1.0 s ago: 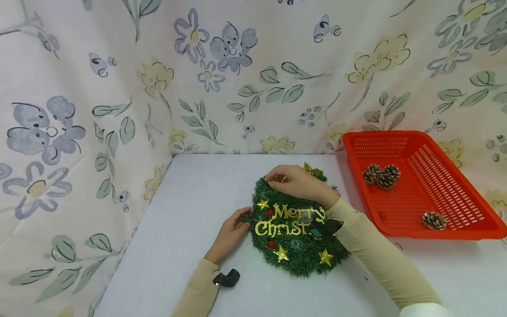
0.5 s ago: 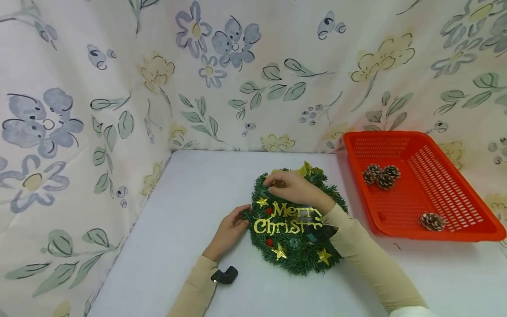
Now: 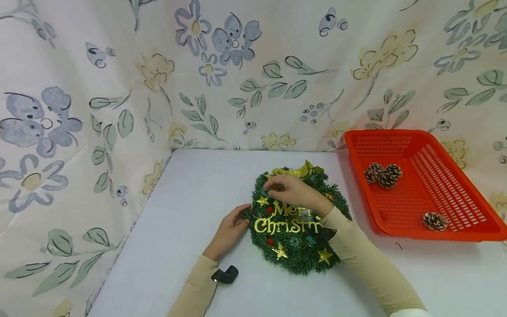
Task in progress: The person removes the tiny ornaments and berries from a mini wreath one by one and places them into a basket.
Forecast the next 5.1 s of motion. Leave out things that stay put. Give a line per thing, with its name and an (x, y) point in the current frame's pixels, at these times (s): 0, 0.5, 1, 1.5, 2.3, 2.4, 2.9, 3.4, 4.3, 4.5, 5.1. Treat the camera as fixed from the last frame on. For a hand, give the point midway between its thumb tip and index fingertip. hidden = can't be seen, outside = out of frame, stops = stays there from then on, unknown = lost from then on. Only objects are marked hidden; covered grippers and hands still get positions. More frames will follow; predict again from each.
right hand: (266, 192) (265, 198) (265, 203) (266, 207) (267, 212) (267, 212) (266, 212) (265, 211) (267, 213) (268, 212) (269, 207)

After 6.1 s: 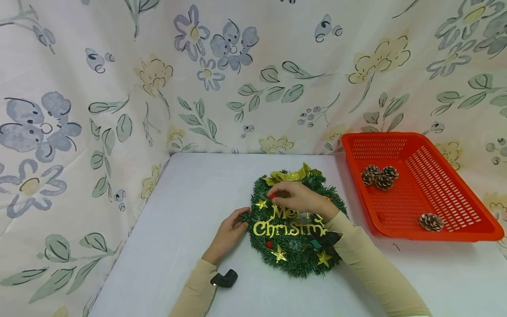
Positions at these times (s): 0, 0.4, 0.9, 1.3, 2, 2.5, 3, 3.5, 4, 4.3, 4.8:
small red berry ornament: (273, 196) (275, 193) (279, 190) (284, 186) (290, 179) (294, 177) (300, 175) (305, 174) (312, 174) (318, 173) (330, 171)
right hand: (270, 199) (272, 197) (277, 193) (281, 188) (289, 181) (292, 178) (298, 177) (303, 176) (311, 175) (317, 175) (329, 173)

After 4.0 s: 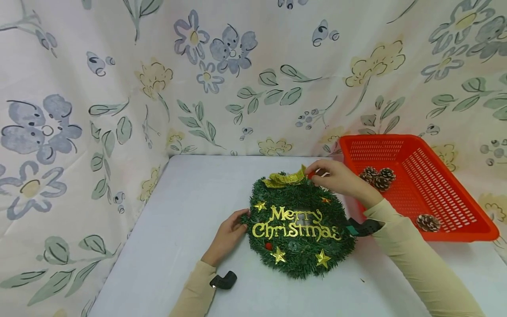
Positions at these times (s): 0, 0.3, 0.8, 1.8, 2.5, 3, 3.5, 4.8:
small red berry ornament: (311, 175) (317, 175) (328, 172) (347, 167) (358, 164) (364, 161) (369, 161) (376, 169)
right hand: (309, 176) (315, 177) (327, 174) (347, 169) (357, 165) (363, 162) (368, 161) (376, 170)

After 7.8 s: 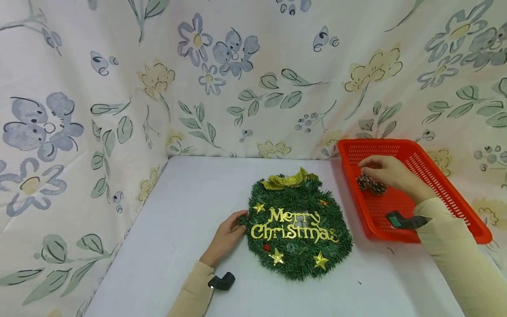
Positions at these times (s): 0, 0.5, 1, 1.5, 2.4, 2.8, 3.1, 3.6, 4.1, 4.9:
right hand: (361, 169) (350, 166) (334, 170) (324, 176) (307, 187) (297, 192) (291, 195) (282, 201) (276, 207) (269, 219)

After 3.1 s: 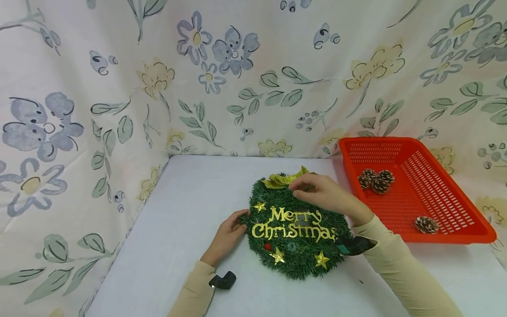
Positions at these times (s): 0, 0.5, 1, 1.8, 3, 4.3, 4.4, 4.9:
right hand: (291, 194) (283, 200) (276, 207) (270, 218) (265, 230) (263, 247) stops

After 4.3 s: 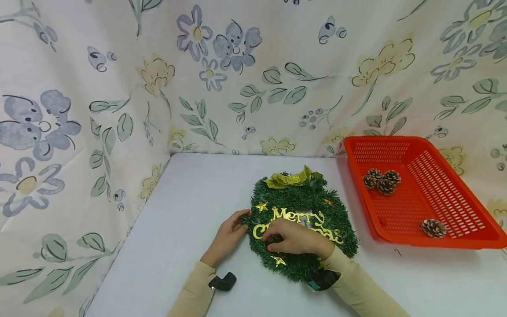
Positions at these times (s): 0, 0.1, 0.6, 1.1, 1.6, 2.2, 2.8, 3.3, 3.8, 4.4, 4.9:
small red berry ornament: (269, 246) (269, 246) (268, 247) (268, 247) (268, 247) (269, 248) (269, 247) (268, 246) (268, 245) (270, 239) (271, 235)
right hand: (264, 248) (264, 248) (265, 251) (263, 244) (266, 247) (265, 247) (267, 251) (267, 249) (267, 247) (269, 241) (270, 239)

